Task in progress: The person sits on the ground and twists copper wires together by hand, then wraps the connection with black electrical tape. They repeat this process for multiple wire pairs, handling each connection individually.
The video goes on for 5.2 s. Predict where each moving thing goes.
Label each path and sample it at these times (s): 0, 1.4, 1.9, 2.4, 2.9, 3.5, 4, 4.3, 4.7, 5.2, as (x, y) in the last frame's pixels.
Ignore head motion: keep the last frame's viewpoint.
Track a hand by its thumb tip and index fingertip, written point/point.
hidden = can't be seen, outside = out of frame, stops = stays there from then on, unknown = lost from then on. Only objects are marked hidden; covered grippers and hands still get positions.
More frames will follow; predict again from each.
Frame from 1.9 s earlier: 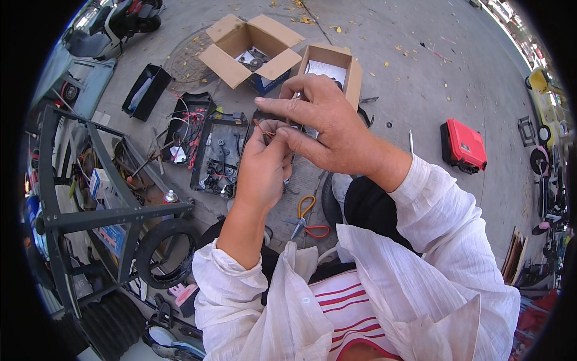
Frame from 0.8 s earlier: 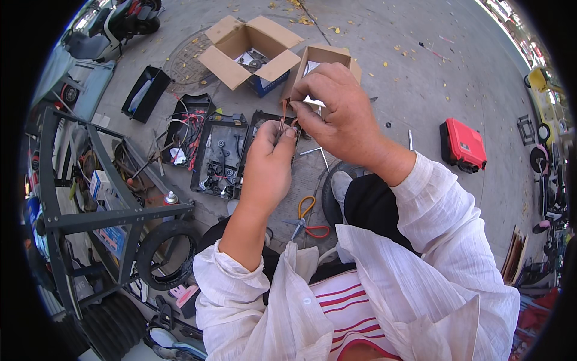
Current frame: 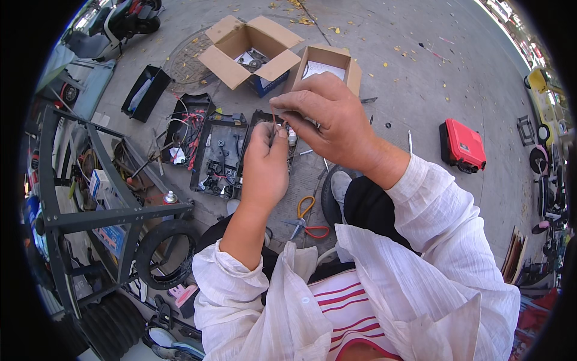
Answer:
short black wire with copper strands: (275, 128) (242, 129) (251, 128) (265, 128) (261, 124) (283, 133) (233, 125) (250, 127) (255, 127) (270, 129)
left hand: (282, 131)/(285, 133) (260, 121)/(265, 123) (275, 126)/(278, 129) (283, 127)/(283, 129) (281, 129)/(281, 130) (293, 140)/(294, 141) (253, 120)/(255, 123) (273, 122)/(274, 125) (279, 124)/(279, 126) (291, 128)/(291, 129)
right hand: (290, 120)/(283, 104) (298, 125)/(299, 115) (288, 127)/(291, 116) (292, 119)/(277, 95) (287, 129)/(273, 106) (302, 109)/(307, 97) (327, 91)/(332, 83) (295, 124)/(297, 115) (293, 119)/(296, 112) (292, 121)/(269, 97)

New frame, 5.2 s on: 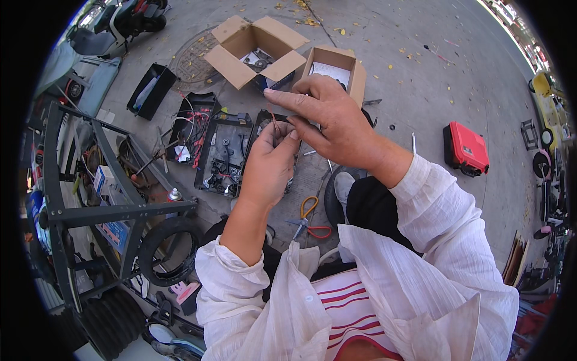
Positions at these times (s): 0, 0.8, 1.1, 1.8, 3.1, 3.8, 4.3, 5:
short black wire with copper strands: (275, 129) (291, 121) (299, 130) (254, 121) (288, 121) (279, 124) (283, 123) (236, 124)
left hand: (296, 129)/(296, 130) (304, 132)/(303, 134) (304, 141)/(309, 148) (271, 121)/(276, 125) (296, 132)/(297, 134) (293, 133)/(292, 137) (290, 137)/(290, 143) (257, 127)/(260, 132)
right hand: (296, 122)/(274, 98) (306, 106)/(311, 98) (331, 71)/(336, 66) (296, 126)/(298, 116) (306, 106)/(308, 97) (301, 113)/(285, 97) (302, 111)/(300, 101) (355, 66)/(361, 63)

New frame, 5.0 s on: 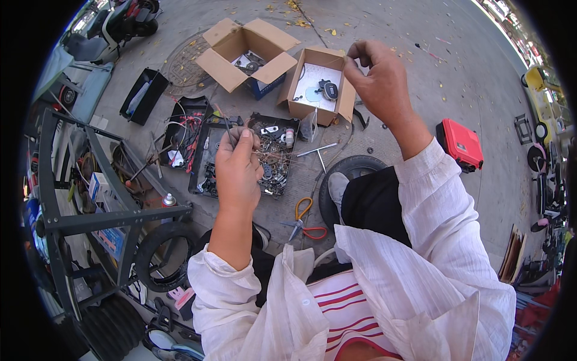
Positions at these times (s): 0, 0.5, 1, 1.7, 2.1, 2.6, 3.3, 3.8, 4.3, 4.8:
short black wire with copper strands: (228, 127) (247, 126) (265, 125) (270, 127) (275, 127) (284, 127) (271, 136) (242, 128) (254, 122) (276, 123)
left hand: (249, 130)/(252, 134) (269, 127)/(271, 129) (280, 134)/(283, 136) (287, 137)/(288, 140) (286, 139)/(287, 141) (287, 137)/(282, 139) (281, 141)/(284, 145) (262, 126)/(267, 129) (274, 132)/(276, 134) (291, 140)/(294, 138)
right hand: (346, 66)/(352, 63) (286, 125)/(290, 116) (291, 115)/(276, 94) (292, 113)/(292, 101) (295, 118)/(290, 108) (301, 114)/(300, 110) (343, 59)/(346, 54) (285, 133)/(284, 124) (289, 124)/(289, 115) (294, 112)/(292, 99)

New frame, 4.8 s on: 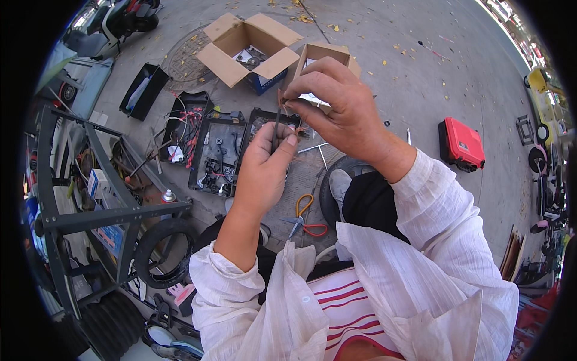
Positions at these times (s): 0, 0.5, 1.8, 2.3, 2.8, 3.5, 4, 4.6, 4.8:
short black wire with copper strands: (278, 119) (288, 124) (264, 121) (274, 124) (286, 125) (271, 123) (277, 120) (278, 123) (283, 123)
left hand: (293, 137)/(296, 135) (297, 145)/(299, 146) (284, 131)/(284, 130) (292, 137)/(294, 137) (299, 141)/(302, 145) (277, 136)/(276, 138) (281, 137)/(280, 137) (281, 141)/(277, 142) (278, 140)/(275, 143)
right hand: (296, 108)/(295, 95) (305, 97)/(311, 87) (294, 114)/(290, 98) (296, 108)/(296, 97) (309, 88)/(313, 77) (299, 114)/(295, 100) (297, 107)/(295, 95) (298, 108)/(301, 98) (324, 72)/(330, 64)

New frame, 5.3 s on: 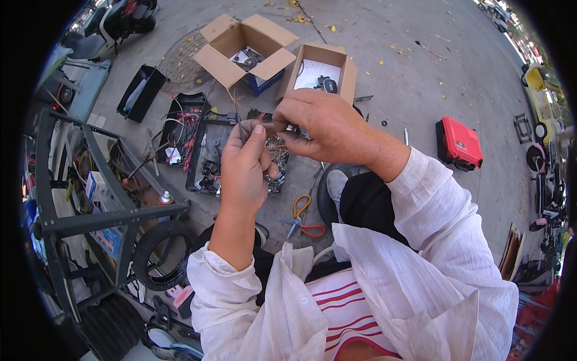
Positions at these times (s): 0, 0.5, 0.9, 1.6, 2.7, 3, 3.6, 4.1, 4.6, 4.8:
short black wire with copper strands: (239, 121) (254, 120) (267, 119) (273, 124) (240, 123) (248, 118) (262, 117) (270, 122) (278, 128) (220, 132)
left hand: (256, 125)/(261, 127) (272, 130)/(274, 132) (279, 135)/(283, 135) (283, 139)/(281, 142) (262, 125)/(265, 126) (266, 129)/(269, 130) (276, 133)/(278, 135) (279, 138)/(278, 141) (281, 143)/(279, 143) (230, 132)/(234, 134)
right hand: (289, 133)/(290, 122) (285, 126)/(287, 114) (294, 106)/(274, 89) (292, 108)/(293, 98) (279, 128)/(282, 117) (282, 123)/(284, 112) (290, 106)/(278, 90) (292, 103)/(293, 96) (310, 82)/(315, 71) (345, 52)/(353, 45)

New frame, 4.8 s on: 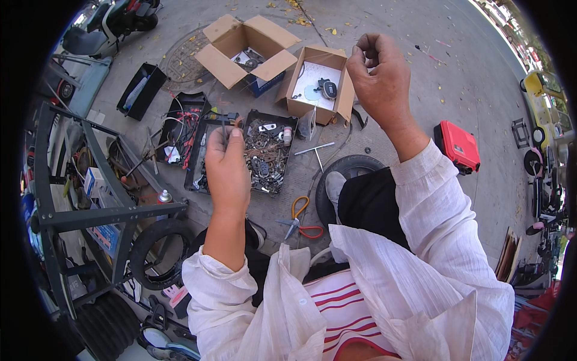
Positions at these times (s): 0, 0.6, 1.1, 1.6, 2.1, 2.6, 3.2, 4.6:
short black wire with copper strands: (225, 129) (254, 109) (266, 113) (269, 116) (283, 129) (202, 119) (259, 116) (276, 123)
left hand: (235, 130)/(239, 132) (270, 120)/(275, 123) (279, 129)/(281, 134) (283, 132)/(285, 137) (291, 142)/(291, 144) (221, 119)/(226, 121) (273, 125)/(276, 128) (282, 136)/(277, 136)
right hand: (350, 56)/(358, 49) (285, 126)/(288, 113) (294, 109)/(285, 88) (297, 102)/(288, 87) (308, 92)/(311, 84) (322, 83)/(326, 75) (286, 122)/(289, 112) (294, 107)/(299, 97)

